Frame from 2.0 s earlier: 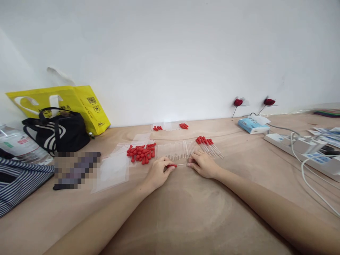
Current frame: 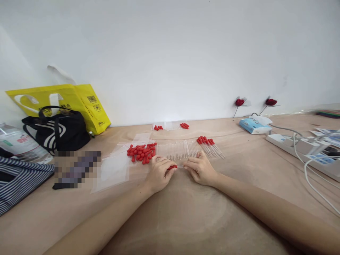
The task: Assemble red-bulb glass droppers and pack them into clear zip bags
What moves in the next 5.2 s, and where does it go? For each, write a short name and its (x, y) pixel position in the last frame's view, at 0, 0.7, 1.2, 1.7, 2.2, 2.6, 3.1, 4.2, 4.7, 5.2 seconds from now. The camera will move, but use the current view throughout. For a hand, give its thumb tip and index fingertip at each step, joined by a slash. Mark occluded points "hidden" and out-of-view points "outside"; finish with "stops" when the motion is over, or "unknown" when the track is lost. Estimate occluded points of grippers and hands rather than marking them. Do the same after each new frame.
red rubber bulb: (173, 167) (182, 147) (196, 139) stops
clear glass dropper tube: (182, 166) (190, 150) hidden hidden hidden hidden (202, 149) stops
red rubber bulb: hidden hidden hidden hidden hidden (170, 156) (172, 168) (170, 165) (172, 168) (169, 163)
clear glass dropper tube: hidden hidden hidden hidden hidden (191, 149) (184, 159) (181, 164) (181, 168) (178, 166)
red rubber bulb: hidden hidden hidden hidden hidden (171, 159) (176, 164) stops
left hand: (176, 167)/(176, 170) (171, 163)/(169, 153) (167, 164)/(167, 162) (165, 160)/(164, 159) (143, 147)/(141, 149) (164, 156)/(165, 157) (172, 169)/(177, 169) (174, 166)/(175, 165) (175, 168)/(176, 170) (174, 164)/(173, 162)
right hand: (187, 167)/(183, 168) (195, 154)/(192, 153) (200, 146)/(199, 147) (196, 147)/(199, 151) (197, 147)/(199, 151) (195, 152)/(197, 155) (194, 163)/(189, 162) (187, 169)/(184, 169) stops

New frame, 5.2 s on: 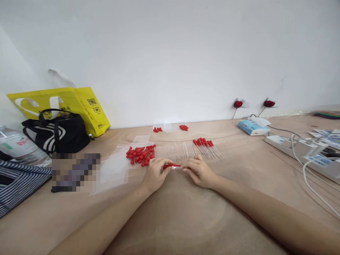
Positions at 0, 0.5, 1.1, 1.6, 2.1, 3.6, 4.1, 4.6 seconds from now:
red rubber bulb: (168, 166) (169, 166) (171, 172) (170, 171) (170, 171) (212, 145) stops
clear glass dropper tube: (178, 168) (180, 166) (181, 171) (181, 170) (180, 170) hidden hidden (218, 152)
left hand: (174, 167)/(173, 165) (174, 167)/(174, 167) (176, 171)/(175, 174) (177, 173)/(174, 172) (175, 173)/(174, 172) (174, 170)/(174, 167) stops
right hand: (186, 169)/(182, 170) (186, 169)/(183, 170) (187, 171)/(184, 173) (185, 171)/(182, 173) (186, 170)/(182, 172) (211, 148)/(211, 147) (198, 149)/(199, 151) (195, 149)/(195, 149)

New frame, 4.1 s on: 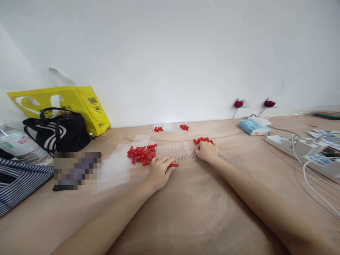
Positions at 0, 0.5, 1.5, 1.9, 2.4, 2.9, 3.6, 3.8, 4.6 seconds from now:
red rubber bulb: (174, 166) (172, 165) (170, 164) (173, 169) (172, 171) (173, 168) (196, 139) (196, 141) (195, 142)
clear glass dropper tube: hidden hidden (179, 164) (181, 168) (181, 169) (181, 168) (200, 146) hidden hidden
left hand: (174, 167)/(177, 164) (174, 166)/(175, 166) (172, 164)/(174, 164) (175, 168)/(175, 170) (176, 171)/(177, 173) (176, 169)/(177, 171) (164, 161)/(164, 155) (163, 160)/(162, 156) (148, 151)/(146, 151)
right hand: (198, 148)/(199, 151) (196, 148)/(195, 148) (186, 169)/(180, 167) (191, 168)/(184, 171) (190, 170)/(183, 172) (186, 169)/(181, 170) (200, 145)/(200, 146) (201, 147)/(201, 148) (195, 149)/(197, 151)

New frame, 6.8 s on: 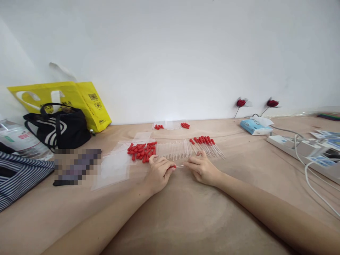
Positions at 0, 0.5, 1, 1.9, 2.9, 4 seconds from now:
red rubber bulb: (173, 167) (174, 168) (173, 165) (174, 166) (194, 140) hidden
clear glass dropper tube: (181, 166) (181, 167) (181, 164) (181, 166) (198, 146) hidden
left hand: (174, 167)/(176, 169) (175, 168)/(177, 170) (174, 166)/(177, 164) (175, 167)/(178, 168) (169, 161)/(170, 159) (134, 143)/(131, 144)
right hand: (193, 166)/(184, 168) (190, 167)/(186, 170) (187, 165)/(185, 166) (187, 165)/(184, 168) (199, 145)/(200, 147) (198, 149)/(200, 151)

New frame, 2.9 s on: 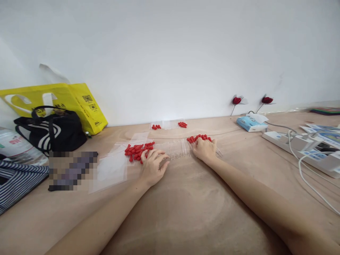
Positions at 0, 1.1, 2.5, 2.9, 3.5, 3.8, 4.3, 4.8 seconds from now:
red rubber bulb: hidden (124, 145) (170, 166) (171, 167) (157, 152) (153, 150) (171, 165) (171, 164)
clear glass dropper tube: hidden hidden (187, 157) (187, 158) (187, 158) (186, 158) (183, 162) (181, 163)
left hand: (167, 161)/(169, 159) (131, 144)/(129, 145) (171, 168)/(173, 168) (170, 170)/(178, 165) (156, 154)/(154, 155) (155, 152)/(155, 149) (174, 166)/(174, 167) (174, 165)/(174, 165)
right hand: (196, 144)/(198, 146) (196, 148)/(198, 150) (195, 159)/(193, 160) (193, 162)/(193, 163) (193, 162)/(193, 163) (192, 161)/(191, 162) (189, 163)/(186, 164) (188, 165)/(185, 165)

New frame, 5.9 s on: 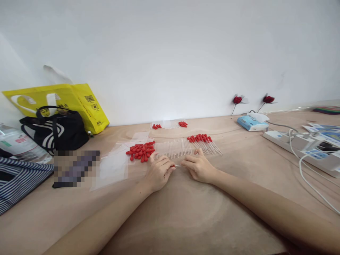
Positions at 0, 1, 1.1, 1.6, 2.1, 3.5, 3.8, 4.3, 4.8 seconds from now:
red rubber bulb: (173, 166) (172, 167) (172, 165) (194, 136) hidden hidden hidden hidden hidden
clear glass dropper tube: (179, 166) (180, 167) (180, 165) (198, 143) hidden hidden hidden hidden hidden
red rubber bulb: hidden hidden hidden hidden (149, 153) (173, 163) (174, 162) (171, 164) (173, 169)
clear glass dropper tube: hidden hidden hidden hidden hidden (184, 161) (182, 162) (179, 164) (180, 167)
left hand: (174, 166)/(175, 169) (174, 167)/(175, 169) (173, 165)/(175, 167) (161, 157)/(161, 152) (153, 155)/(151, 151) (174, 164)/(176, 162) (174, 164)/(177, 164) (173, 163)/(175, 166) (177, 168)/(176, 171)
right hand: (188, 165)/(181, 167) (184, 165)/(181, 167) (183, 165)/(181, 167) (199, 143)/(198, 142) (194, 142)/(195, 145) (190, 164)/(183, 162) (187, 165)/(182, 164) (185, 166)/(181, 167) (185, 167)/(182, 169)

